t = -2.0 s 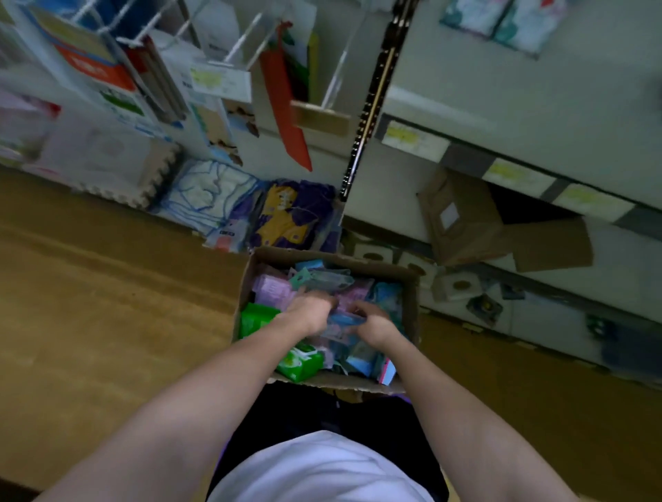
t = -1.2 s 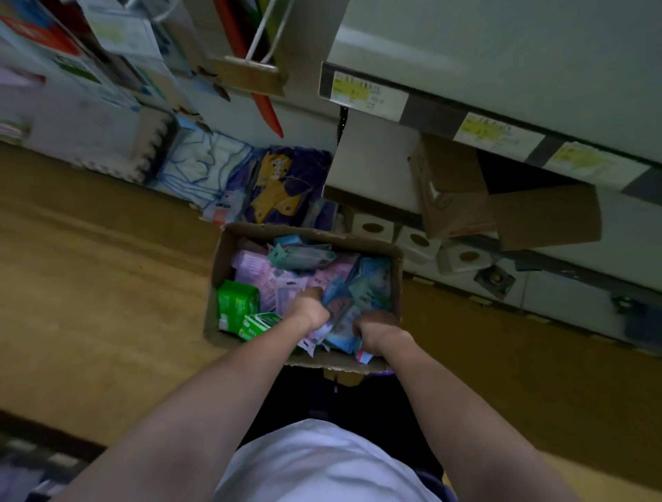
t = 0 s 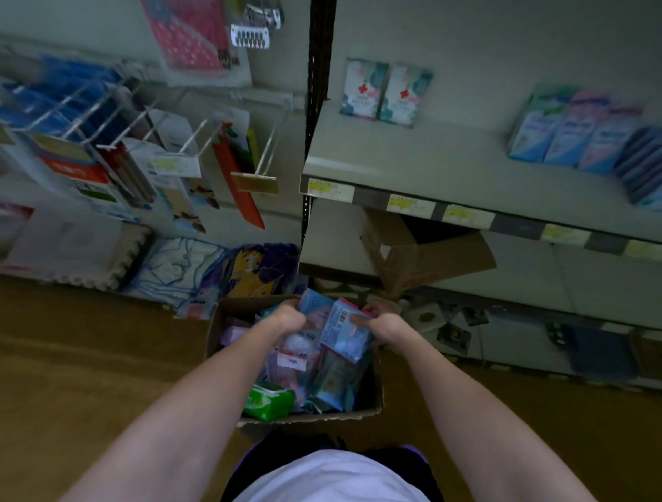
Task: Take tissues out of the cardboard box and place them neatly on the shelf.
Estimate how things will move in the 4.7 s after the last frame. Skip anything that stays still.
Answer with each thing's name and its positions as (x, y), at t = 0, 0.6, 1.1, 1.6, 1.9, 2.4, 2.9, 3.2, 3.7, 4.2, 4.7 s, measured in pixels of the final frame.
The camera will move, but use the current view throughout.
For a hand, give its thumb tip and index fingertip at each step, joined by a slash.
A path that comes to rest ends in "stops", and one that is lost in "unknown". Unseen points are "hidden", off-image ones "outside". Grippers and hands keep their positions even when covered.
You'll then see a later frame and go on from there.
pink and blue wet wipes pack: (302, 329) (416, 333) (566, 288) (627, 220) (621, 189) (635, 187) outside outside outside outside outside
square blue tissue pack with red edges: (345, 330) (438, 327) (580, 291) (652, 202) (646, 193) (647, 197) outside outside outside outside outside
left hand: (312, 327)/(309, 313) (417, 322)/(393, 307) (553, 279)/(539, 264) (629, 201)/(613, 179) (623, 177)/(613, 161) (635, 161)/(624, 152) outside/(660, 162) outside outside outside outside
right hand: (348, 320)/(361, 313) (453, 314)/(458, 315) (623, 293)/(617, 285) outside outside outside outside outside outside outside outside

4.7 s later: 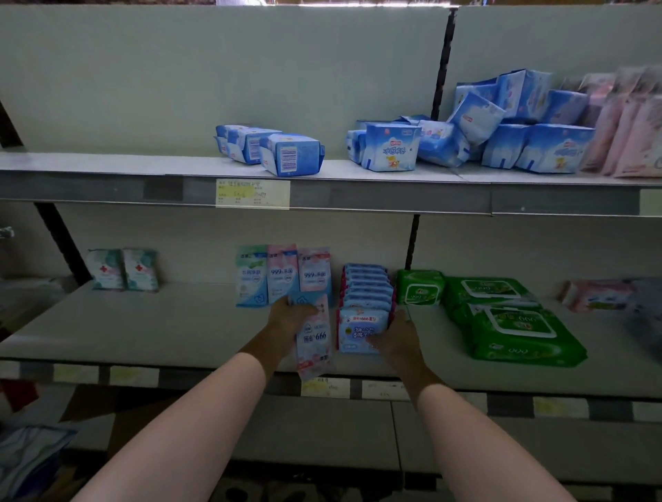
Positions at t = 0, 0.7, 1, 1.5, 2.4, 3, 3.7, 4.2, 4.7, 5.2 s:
pink and blue wet wipes pack: (312, 335) (301, 311) (295, 306) (287, 301) (290, 292) (289, 281) (294, 282) stops
left hand: (320, 310)/(313, 303) (280, 295)/(273, 293) (269, 304)/(270, 301) (262, 316)/(266, 306) (263, 298)/(263, 295) (260, 294)/(261, 289) (242, 311)/(241, 312) (177, 340)/(178, 341) outside outside
right hand: (364, 340)/(389, 319) (322, 318)/(322, 333) (301, 310)/(305, 313) (277, 304)/(290, 298) (288, 285)/(294, 282) (288, 276)/(296, 273) (270, 320)/(270, 317) (205, 346)/(206, 345) (74, 498)/outside outside

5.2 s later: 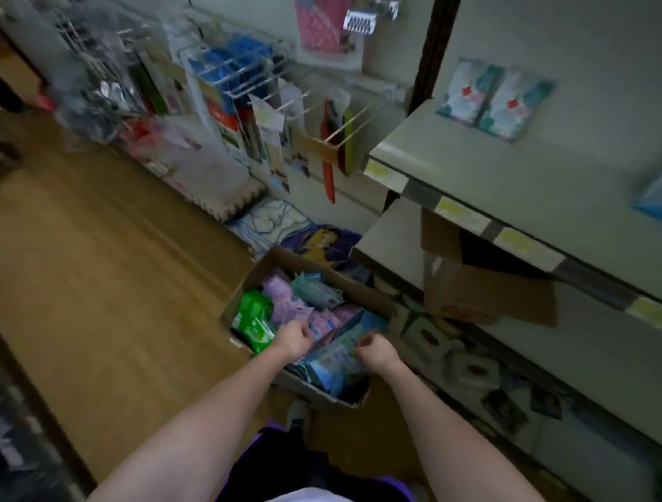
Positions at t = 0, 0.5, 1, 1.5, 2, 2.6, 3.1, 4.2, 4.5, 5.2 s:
green and blue wet wipes pack: hidden (339, 345) (344, 349) (345, 352) (335, 330) (330, 265) (444, 216) outside outside outside
green and blue wet wipes pack: hidden hidden hidden (358, 343) (353, 345) (363, 288) (511, 251) outside outside outside
left hand: (307, 338)/(307, 342) (324, 349)/(325, 342) (341, 357)/(333, 348) (335, 364)/(331, 354) (332, 335)/(332, 328) (328, 269)/(331, 259) (442, 216)/(445, 205) outside (659, 230)/(653, 214) outside/(661, 176)
right hand: (357, 348)/(358, 348) (347, 358)/(347, 357) (346, 362)/(349, 359) (345, 365)/(350, 362) (359, 353)/(362, 352) (367, 285)/(377, 284) (523, 254)/(529, 254) outside outside outside

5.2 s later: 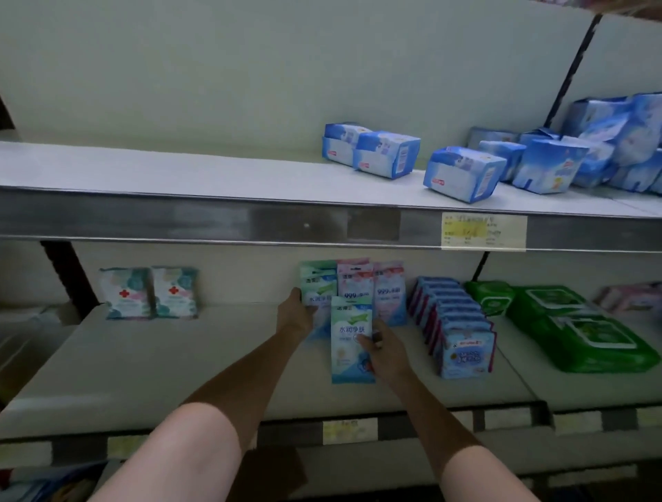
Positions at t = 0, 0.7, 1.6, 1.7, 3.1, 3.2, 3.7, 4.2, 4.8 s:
pink and blue wet wipes pack: (356, 283) (356, 283) (360, 303) (372, 304) (389, 302) stops
green and blue wet wipes pack: (352, 340) (323, 310) stops
left hand: (314, 306)/(306, 301) (310, 307)/(302, 315) (332, 305)/(330, 315) (336, 304)/(335, 313) (317, 340)/(316, 341) (305, 355)/(303, 356) outside outside outside
right hand: (360, 336)/(359, 329) (337, 313)/(336, 309) (370, 308)/(374, 303) (385, 308)/(386, 301) (344, 350)/(345, 350) (327, 368)/(332, 368) outside outside outside

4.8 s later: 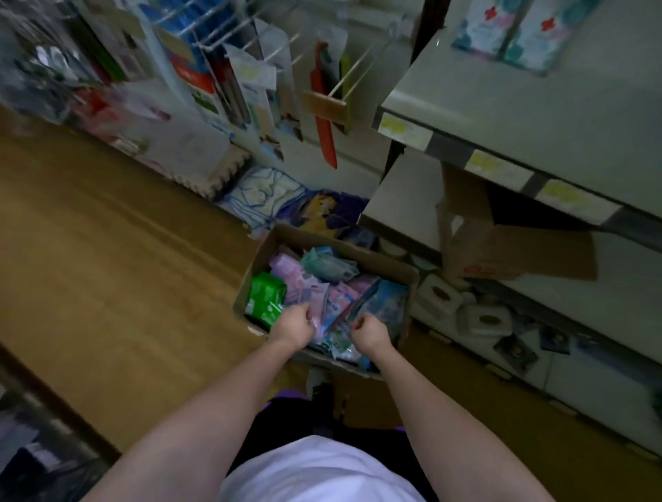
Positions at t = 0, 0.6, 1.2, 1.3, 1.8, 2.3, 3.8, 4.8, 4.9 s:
pale pink and blue wet wipes pack: (313, 304) (313, 304) (321, 313) (327, 311) (368, 318) (363, 327) outside outside outside
bright pink and blue wet wipes pack: (337, 302) (337, 302) (337, 302) (337, 302) (337, 302) (334, 301) (661, 215) outside outside
left hand: (309, 323)/(309, 324) (266, 326)/(287, 306) (281, 311)/(290, 304) (290, 308)/(296, 303) (330, 322)/(325, 303) (340, 320)/(324, 292) (659, 180)/(660, 193) outside outside
right hand: (355, 332)/(355, 330) (314, 317)/(324, 312) (321, 314)/(329, 314) (327, 312)/(336, 312) (371, 315)/(378, 315) (366, 327)/(373, 325) outside outside outside

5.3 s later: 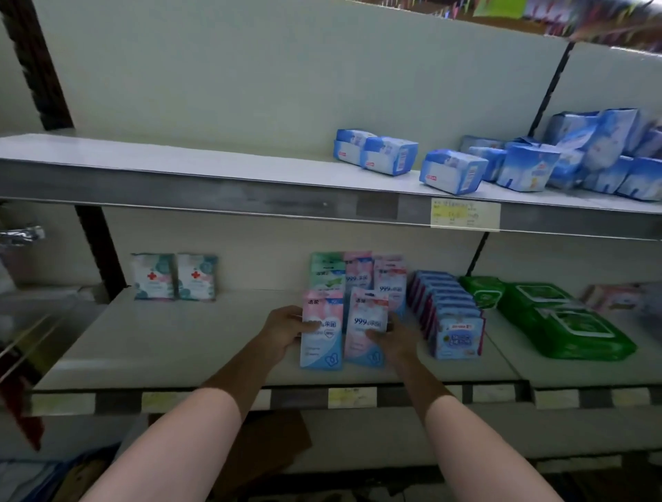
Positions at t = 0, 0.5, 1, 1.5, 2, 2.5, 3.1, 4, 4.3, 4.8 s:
pale pink and blue wet wipes pack: (366, 327) (374, 308) (386, 299) (396, 301) (401, 300) (401, 300) (401, 300) (401, 300) hidden hidden
bright pink and blue wet wipes pack: (322, 329) (339, 317) (338, 304) (362, 300) (372, 296) (361, 291) (365, 295) (365, 295) (365, 295) hidden
left hand: (321, 329)/(313, 321) (340, 317)/(330, 310) (339, 305)/(335, 294) (367, 297)/(356, 293) (353, 277)/(361, 280) (339, 320)/(330, 297) (318, 324)/(317, 317) outside outside outside
right hand: (364, 334)/(374, 321) (375, 315)/(381, 304) (391, 302)/(399, 295) (405, 306)/(420, 296) (373, 318)/(372, 310) (363, 310)/(365, 296) (355, 329)/(357, 329) outside outside outside

